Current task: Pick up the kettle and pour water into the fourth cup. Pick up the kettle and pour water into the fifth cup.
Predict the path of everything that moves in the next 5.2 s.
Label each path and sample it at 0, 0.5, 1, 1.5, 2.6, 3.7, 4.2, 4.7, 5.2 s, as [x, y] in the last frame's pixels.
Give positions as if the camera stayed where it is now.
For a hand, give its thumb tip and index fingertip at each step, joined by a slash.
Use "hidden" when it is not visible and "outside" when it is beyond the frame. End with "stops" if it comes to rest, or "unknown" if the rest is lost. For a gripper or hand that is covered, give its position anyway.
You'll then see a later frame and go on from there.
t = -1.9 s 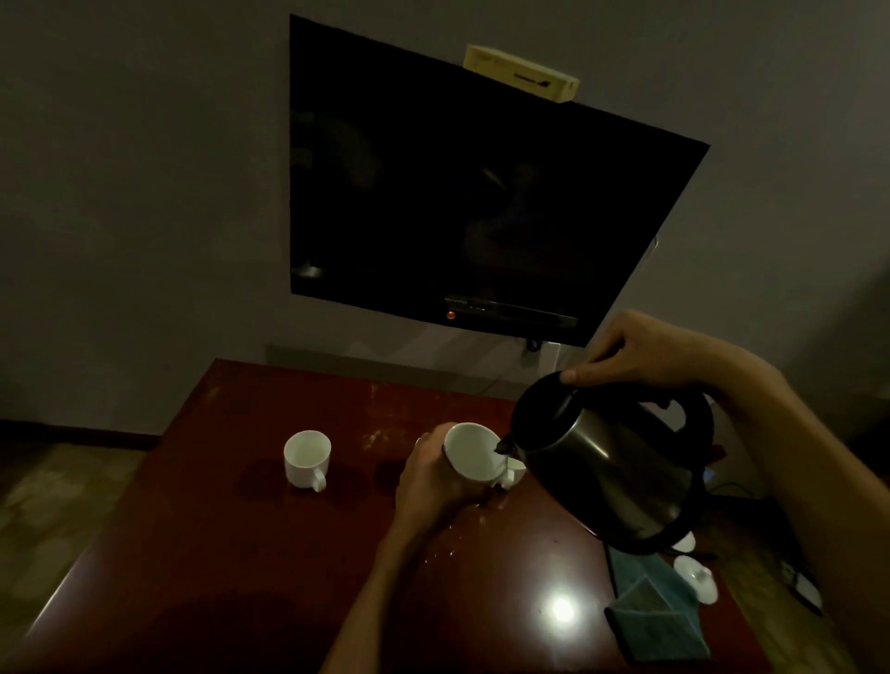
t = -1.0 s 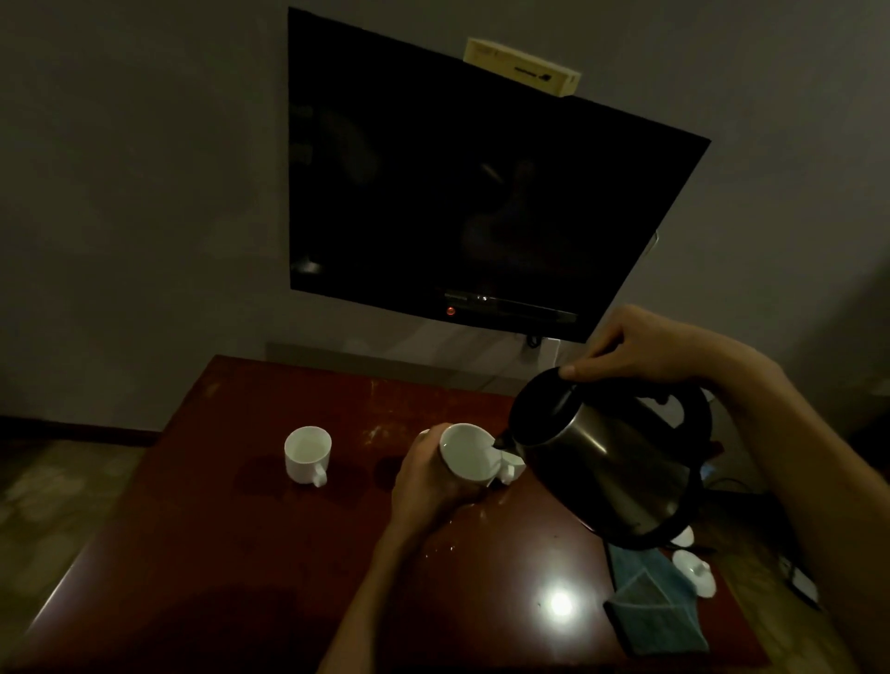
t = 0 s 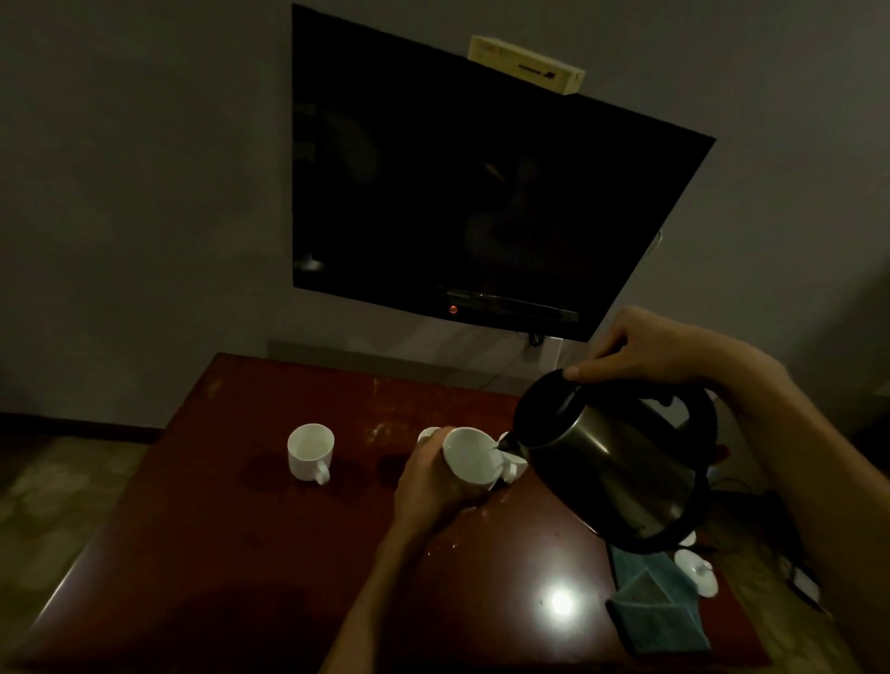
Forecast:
steel kettle with black lid and handle: [613, 460] [606, 459] [596, 457] [586, 450] [469, 492] [442, 505] stops
white ceramic cup: [473, 461] [469, 461] [464, 457] [460, 454] [394, 473] [384, 449] stops
left hand: [497, 489]/[471, 435] [498, 491]/[467, 433] [495, 481]/[465, 432] [486, 479]/[459, 429] [422, 491]/[388, 453] [406, 458]/[369, 436] [410, 459]/[365, 428] [350, 459]/[281, 453] [342, 442]/[289, 439]
right hand: [563, 370]/[600, 390] [556, 374]/[593, 391] [548, 375]/[599, 385] [537, 373]/[581, 385] [502, 468]/[507, 451] [461, 514]/[482, 492] [460, 515]/[482, 494] [460, 521]/[480, 500] [461, 522]/[482, 501]

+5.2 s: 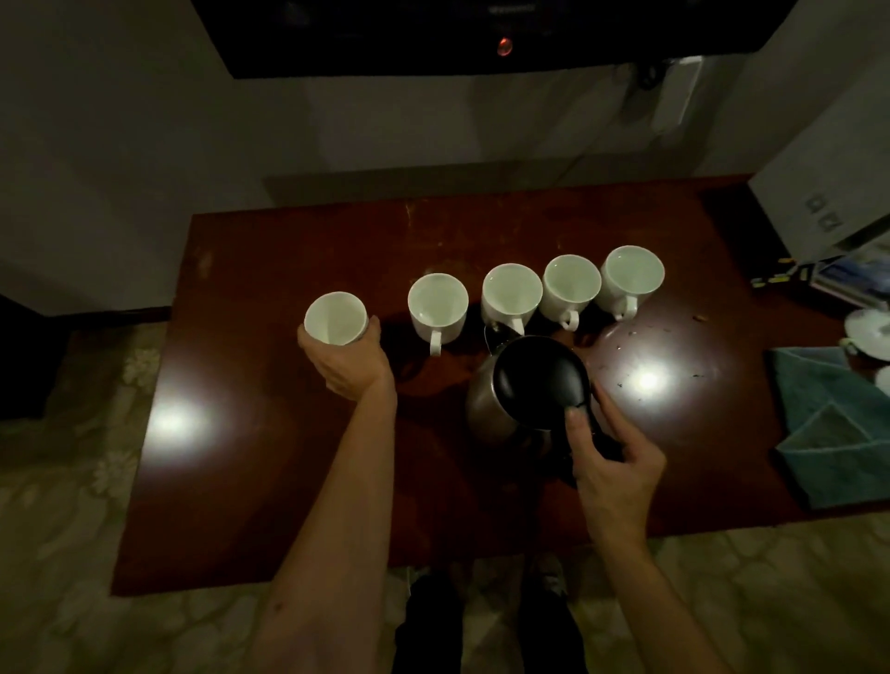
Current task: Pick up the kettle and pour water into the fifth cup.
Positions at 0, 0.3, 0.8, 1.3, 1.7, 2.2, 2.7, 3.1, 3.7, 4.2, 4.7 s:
steel kettle with black lid and handle: [530, 400] [534, 400] [714, 422] outside outside outside outside outside outside outside outside
white ceramic cup: [337, 324] [354, 342] [455, 380] [664, 288] [705, 302] [714, 299] [697, 331] [685, 337] [688, 350] [699, 357] [706, 357]
left hand: [375, 315]/[303, 324] [394, 342]/[324, 329] [515, 412]/[430, 339] [710, 344]/[664, 236] [792, 354]/[708, 247] [795, 340]/[721, 239] [751, 378]/[729, 283] [744, 393]/[682, 281] [744, 402]/[697, 291] [769, 412]/[704, 297] [767, 417]/[715, 303]
right hand: [569, 417]/[599, 380] [569, 411]/[599, 375] [821, 358]/[800, 307] unknown

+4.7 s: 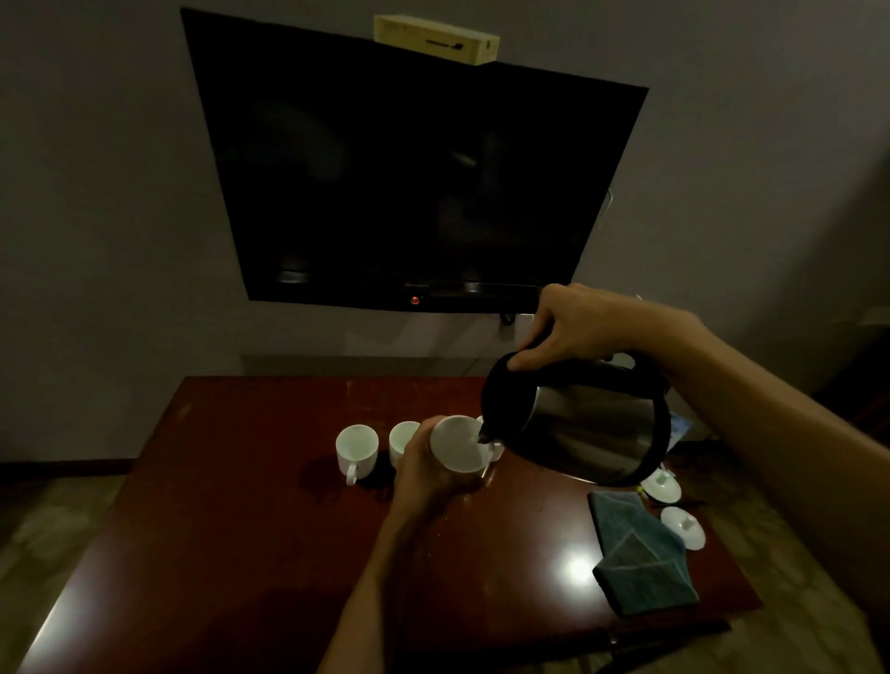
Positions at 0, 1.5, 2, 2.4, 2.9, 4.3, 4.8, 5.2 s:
steel kettle with black lid and handle: [576, 418] [569, 424] [570, 425] [567, 426] [563, 422] [560, 430] [559, 433] [564, 439]
white ceramic cup: [462, 449] [455, 447] [455, 450] [454, 449] [451, 453] [452, 465] stops
left hand: [484, 475]/[459, 422] [474, 472]/[448, 416] [477, 473]/[454, 418] [476, 473]/[451, 416] [473, 478]/[448, 421] [472, 495]/[445, 435] stops
right hand: [507, 362]/[529, 362] [505, 371]/[525, 356] [501, 368]/[532, 356] [499, 372]/[527, 355] [494, 369]/[524, 357] [491, 381]/[515, 360] [490, 383]/[512, 363] [494, 389]/[514, 372]

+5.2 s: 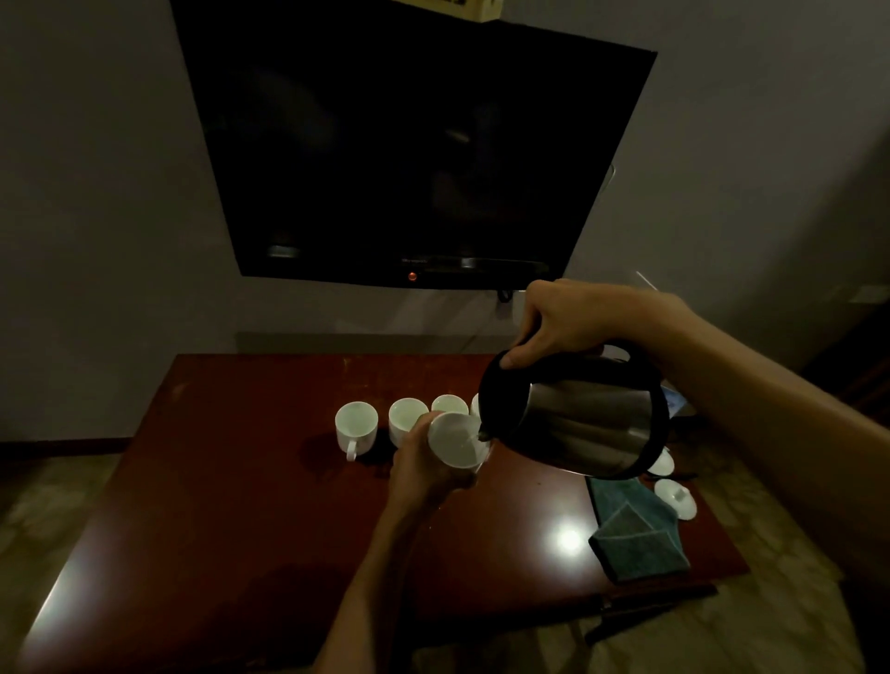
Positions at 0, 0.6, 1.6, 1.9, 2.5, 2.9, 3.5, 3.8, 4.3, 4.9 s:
steel kettle with black lid and handle: [573, 413] [568, 416] [553, 418] [541, 413] [533, 397] [536, 398] [528, 425] [529, 429] [541, 436] [556, 438]
white ceramic cup: [458, 446] [458, 450] [444, 447] [441, 445] [440, 433] [442, 432] [437, 456] [443, 463] [446, 469] [450, 479]
left hand: [477, 472]/[449, 415] [477, 474]/[450, 419] [465, 472]/[434, 417] [458, 471]/[430, 417] [459, 456]/[430, 402] [459, 455]/[431, 401] [461, 473]/[425, 419] [466, 483]/[434, 425] [467, 492]/[435, 435] [476, 504]/[452, 443]
right hand: [502, 363]/[522, 345] [496, 367]/[521, 345] [479, 369]/[503, 359] [471, 368]/[494, 355] [465, 354]/[488, 334] [464, 357]/[487, 338] [450, 386]/[470, 370] [448, 391]/[470, 382] [461, 392]/[483, 378] [479, 393]/[498, 381]

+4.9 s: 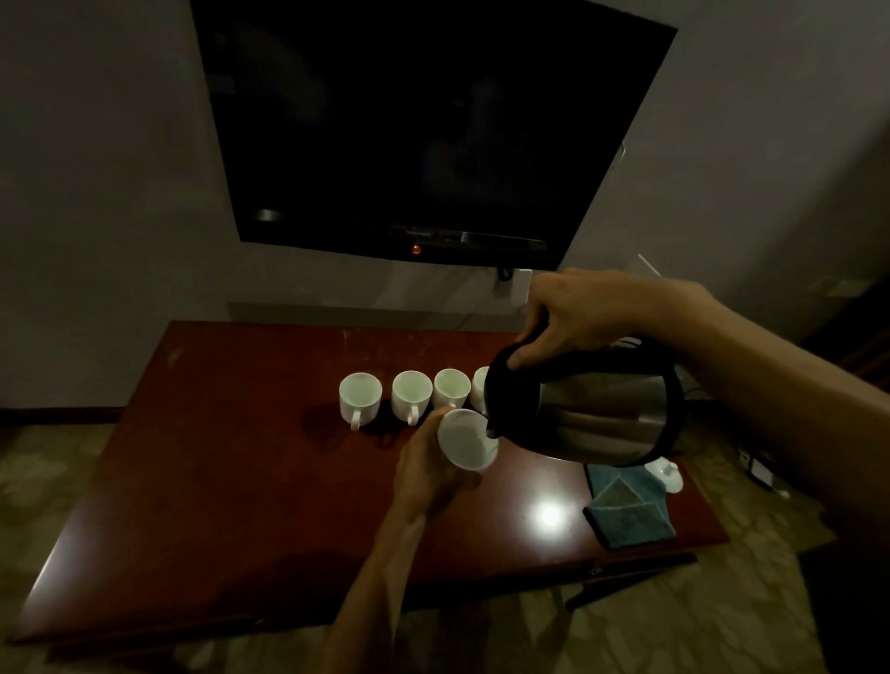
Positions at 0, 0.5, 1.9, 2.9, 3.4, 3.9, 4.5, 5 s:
steel kettle with black lid and handle: [583, 402] [581, 402] [594, 412] [592, 418] [593, 419] [604, 424] [610, 426] [599, 416]
white ceramic cup: [467, 445] [462, 444] [468, 450] [471, 450] [468, 448] [476, 453] [482, 461] [480, 448]
left hand: [493, 468]/[468, 410] [494, 461]/[469, 414] [495, 476]/[469, 418] [500, 474]/[472, 415] [499, 470]/[472, 410] [506, 478]/[476, 418] [509, 488]/[484, 423] [506, 472]/[481, 412]
right hand: [508, 357]/[524, 347] [506, 362]/[522, 343] [513, 372]/[532, 349] [511, 379]/[534, 355] [511, 379]/[536, 362] [518, 391]/[543, 366] [521, 389]/[546, 364] [514, 382]/[540, 366]

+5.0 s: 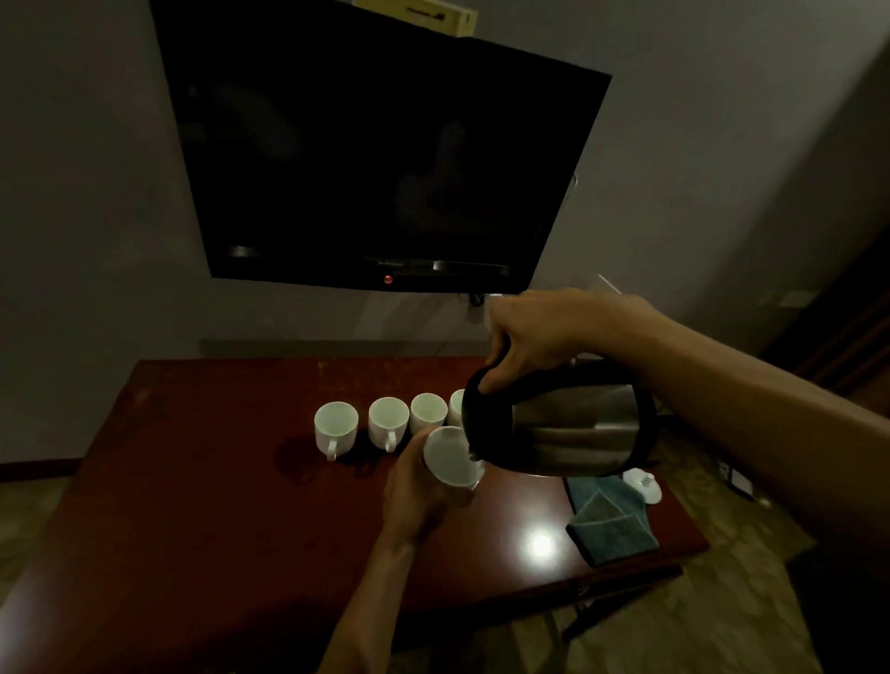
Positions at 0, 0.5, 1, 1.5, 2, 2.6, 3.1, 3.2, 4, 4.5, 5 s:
steel kettle with black lid and handle: [559, 417] [555, 411] [556, 404] [558, 402] [554, 400] [549, 396] [544, 398] [544, 399] [540, 392] [543, 389] [535, 386]
white ceramic cup: [453, 463] [451, 457] [451, 449] [451, 449] [451, 451] [449, 442] stops
left hand: [480, 486]/[452, 426] [484, 478]/[453, 423] [485, 469]/[455, 415] [484, 467]/[449, 415] [481, 470]/[452, 415] [475, 463]/[444, 410] [467, 467]/[433, 411] [468, 467]/[433, 411] [473, 465]/[444, 419] [467, 475]/[441, 417] [463, 473]/[437, 415]
right hand: [478, 391]/[502, 374] [474, 383]/[494, 363] [475, 382]/[493, 354] [478, 381]/[501, 355] [474, 379]/[497, 353] [469, 372]/[492, 343] [463, 373]/[475, 332] [464, 373]/[474, 329] [458, 370]/[467, 317] [466, 367]/[473, 316] [458, 367]/[471, 328]

